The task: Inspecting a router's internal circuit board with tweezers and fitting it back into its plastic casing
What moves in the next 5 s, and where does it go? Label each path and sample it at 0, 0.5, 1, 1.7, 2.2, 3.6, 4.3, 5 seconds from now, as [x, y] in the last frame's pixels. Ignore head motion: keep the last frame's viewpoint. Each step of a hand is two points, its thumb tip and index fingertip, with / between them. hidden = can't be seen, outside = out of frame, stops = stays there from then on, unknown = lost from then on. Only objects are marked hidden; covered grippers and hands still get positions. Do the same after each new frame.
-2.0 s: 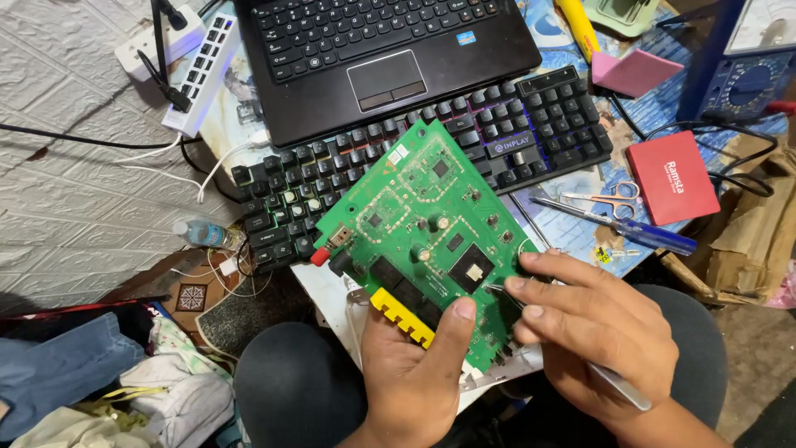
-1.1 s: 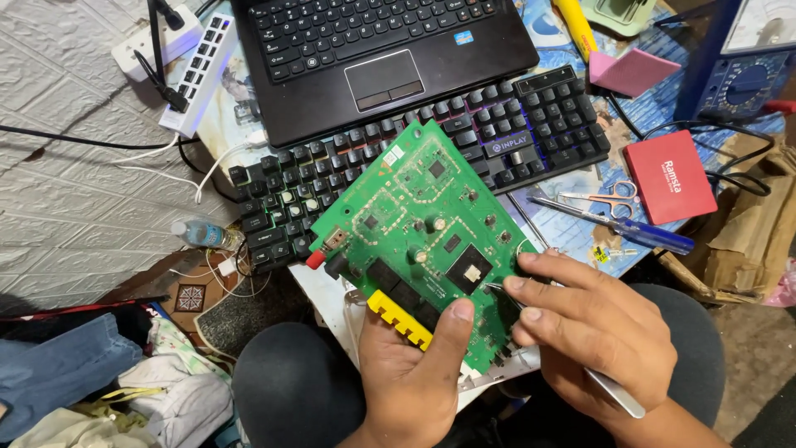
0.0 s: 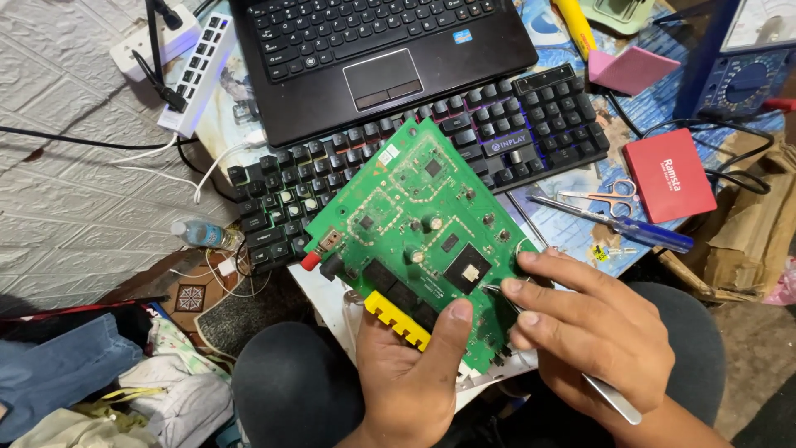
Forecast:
green router circuit board: [427, 250] [428, 249] [429, 250] [445, 253] [446, 251] [441, 252] stops
curved metal tweezers: [562, 357] [563, 356] [594, 322] [598, 307] [595, 299] [579, 348] [562, 359] [567, 357]
left hand: [465, 304]/[445, 259] [463, 302]/[446, 260] [467, 302]/[450, 263] [482, 312]/[463, 266] stops
right hand: [518, 343]/[521, 321] [520, 340]/[525, 321] [544, 311]/[557, 296] [547, 299]/[592, 303] [547, 292]/[589, 296] [526, 325]/[567, 333] [517, 349]/[540, 338] [517, 338]/[543, 336]

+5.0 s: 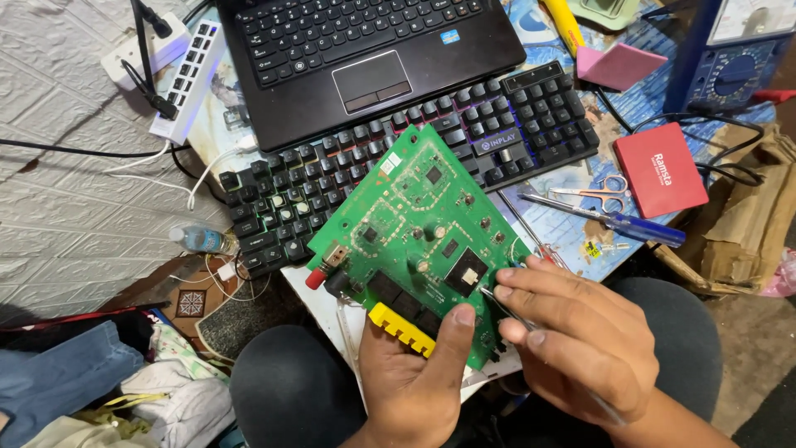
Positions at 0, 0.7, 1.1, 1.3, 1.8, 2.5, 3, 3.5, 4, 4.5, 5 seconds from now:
green router circuit board: [427, 253] [429, 251] [431, 253] [432, 253] [436, 254] [449, 253] [450, 252] [442, 250] [445, 249] [442, 249] [450, 251]
curved metal tweezers: [553, 352] [554, 352] [623, 329] [694, 310] [587, 410] [534, 354] [521, 367] [519, 370] [520, 368] [527, 356] [522, 363]
left hand: [467, 308]/[451, 266] [468, 306]/[456, 267] [469, 311]/[447, 267] [460, 312]/[436, 281] [459, 311]/[434, 260] [474, 311]/[467, 274] [475, 310]/[475, 285] [469, 314]/[453, 267] [470, 315]/[455, 275] [470, 318]/[450, 270] [473, 317]/[462, 276]
right hand: [505, 335]/[529, 332] [508, 333]/[535, 331] [566, 319]/[588, 311] [707, 315]/[695, 286] [566, 400]/[548, 379] [529, 348]/[518, 343] [511, 362]/[511, 348] [502, 363]/[508, 349] [503, 363]/[504, 351] [519, 352]/[513, 346] [509, 362]/[507, 352]

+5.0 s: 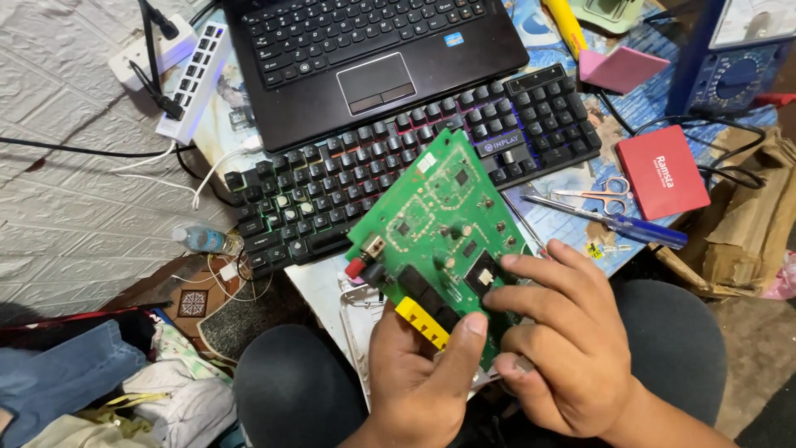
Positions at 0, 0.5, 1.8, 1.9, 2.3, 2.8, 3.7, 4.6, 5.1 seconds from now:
green router circuit board: [453, 254] [461, 260] [459, 270] stops
curved metal tweezers: [525, 366] [715, 312] [648, 330] [647, 329] [659, 352] [638, 327] [604, 309] [606, 351] [601, 343]
left hand: [476, 320]/[465, 279] [478, 322]/[458, 275] [475, 329]/[453, 268] [473, 328]/[445, 267] [473, 327]/[447, 269] [472, 327]/[448, 282] [475, 326]/[457, 281] [465, 323]/[447, 279] [469, 324]/[446, 284]
right hand: [513, 366]/[509, 356] [754, 326]/[646, 288] [598, 355]/[628, 323] [598, 360]/[627, 321] [615, 354]/[656, 338] [589, 338]/[610, 320] [557, 313]/[578, 306] [554, 344]/[575, 339] [552, 336]/[564, 336]

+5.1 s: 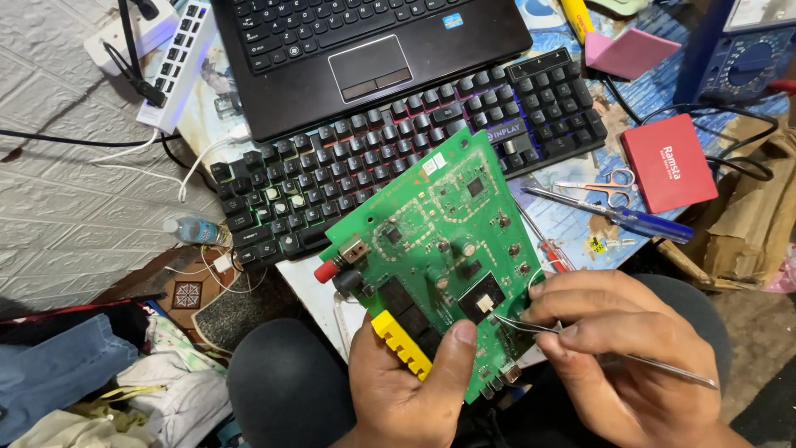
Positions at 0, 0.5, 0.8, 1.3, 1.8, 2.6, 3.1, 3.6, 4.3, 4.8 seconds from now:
green router circuit board: [453, 268] [451, 267] [446, 268] [444, 267] [443, 268] [443, 269] [442, 271] [444, 269] [445, 267] [439, 257]
curved metal tweezers: [606, 348] [602, 350] [591, 364] [589, 367] [585, 369] [671, 339] [675, 324] [673, 319] [665, 324] [595, 365]
left hand: [466, 326]/[443, 283] [465, 324]/[444, 283] [461, 323]/[441, 279] [459, 323]/[439, 287] [458, 323]/[440, 284] [446, 322]/[422, 285] [443, 318]/[412, 282] [437, 318]/[419, 286] [439, 322]/[427, 273] [450, 329]/[426, 281]
right hand: [553, 340]/[567, 341] [550, 342]/[560, 341] [534, 353]/[556, 351] [543, 361]/[549, 350] [549, 367]/[543, 350] [625, 349]/[662, 340] [633, 336]/[676, 324] [622, 326]/[656, 311] [604, 323]/[641, 313] [551, 354]/[559, 350]

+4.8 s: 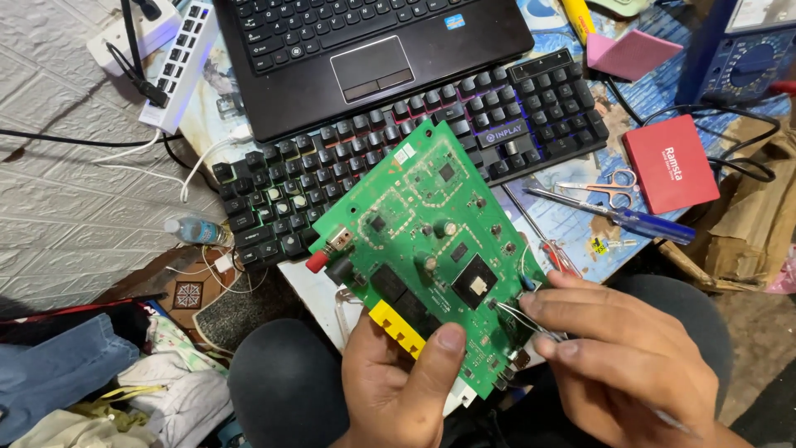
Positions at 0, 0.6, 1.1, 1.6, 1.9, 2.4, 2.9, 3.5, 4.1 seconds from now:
green router circuit board: [440, 258] [439, 255] [436, 254] [434, 253] [433, 253] [433, 260] [422, 264] [446, 262] [466, 266]
curved metal tweezers: [597, 367] [573, 364] [575, 365] [573, 366] [574, 365] [602, 346] [548, 373] [585, 256] [576, 261]
left hand: [452, 330]/[427, 282] [456, 328]/[433, 277] [454, 329]/[437, 290] [452, 330]/[432, 284] [451, 330]/[424, 276] [436, 331]/[421, 309] [414, 313]/[402, 283] [457, 335]/[436, 270] [478, 338]/[467, 293]
right hand: [553, 356]/[561, 352] [546, 360]/[534, 344] [540, 360]/[536, 346] [541, 366]/[532, 344] [541, 356]/[532, 347] [625, 418]/[606, 376] [523, 406]/[519, 362] [528, 315]/[560, 240] [529, 305]/[555, 240]

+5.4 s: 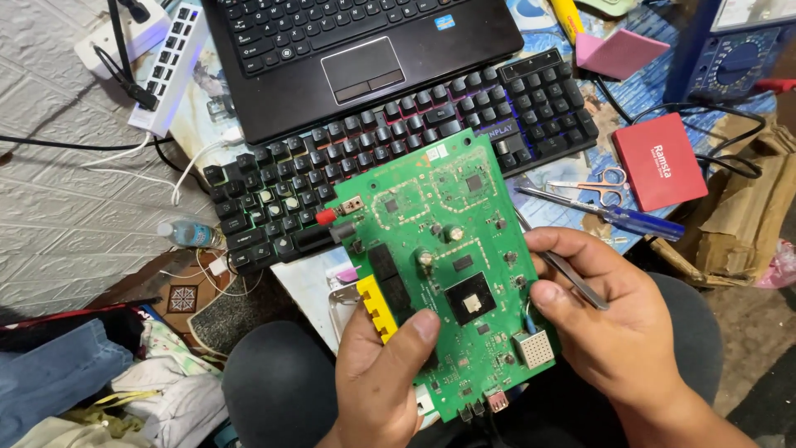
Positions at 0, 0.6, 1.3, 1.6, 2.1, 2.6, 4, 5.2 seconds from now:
green router circuit board: [445, 271] [445, 273] [439, 276] [427, 270] [416, 266] [403, 266] [407, 268] [410, 270]
curved metal tweezers: [562, 266] [571, 265] [569, 275] [577, 275] [641, 319] [562, 384] [560, 372] [543, 394]
left hand: [425, 319]/[417, 320] [427, 320]/[428, 297] [384, 323]/[426, 250] [361, 326]/[421, 250] [337, 322]/[405, 246] [327, 307]/[394, 232] [333, 302]/[402, 235] [340, 308]/[409, 247]
right hand: [538, 291]/[527, 240] [545, 276]/[531, 237] [535, 298]/[540, 258] [545, 276]/[539, 245] [660, 384]/[625, 319] [545, 413]/[522, 384] [541, 398]/[532, 370] [520, 421]/[506, 388]

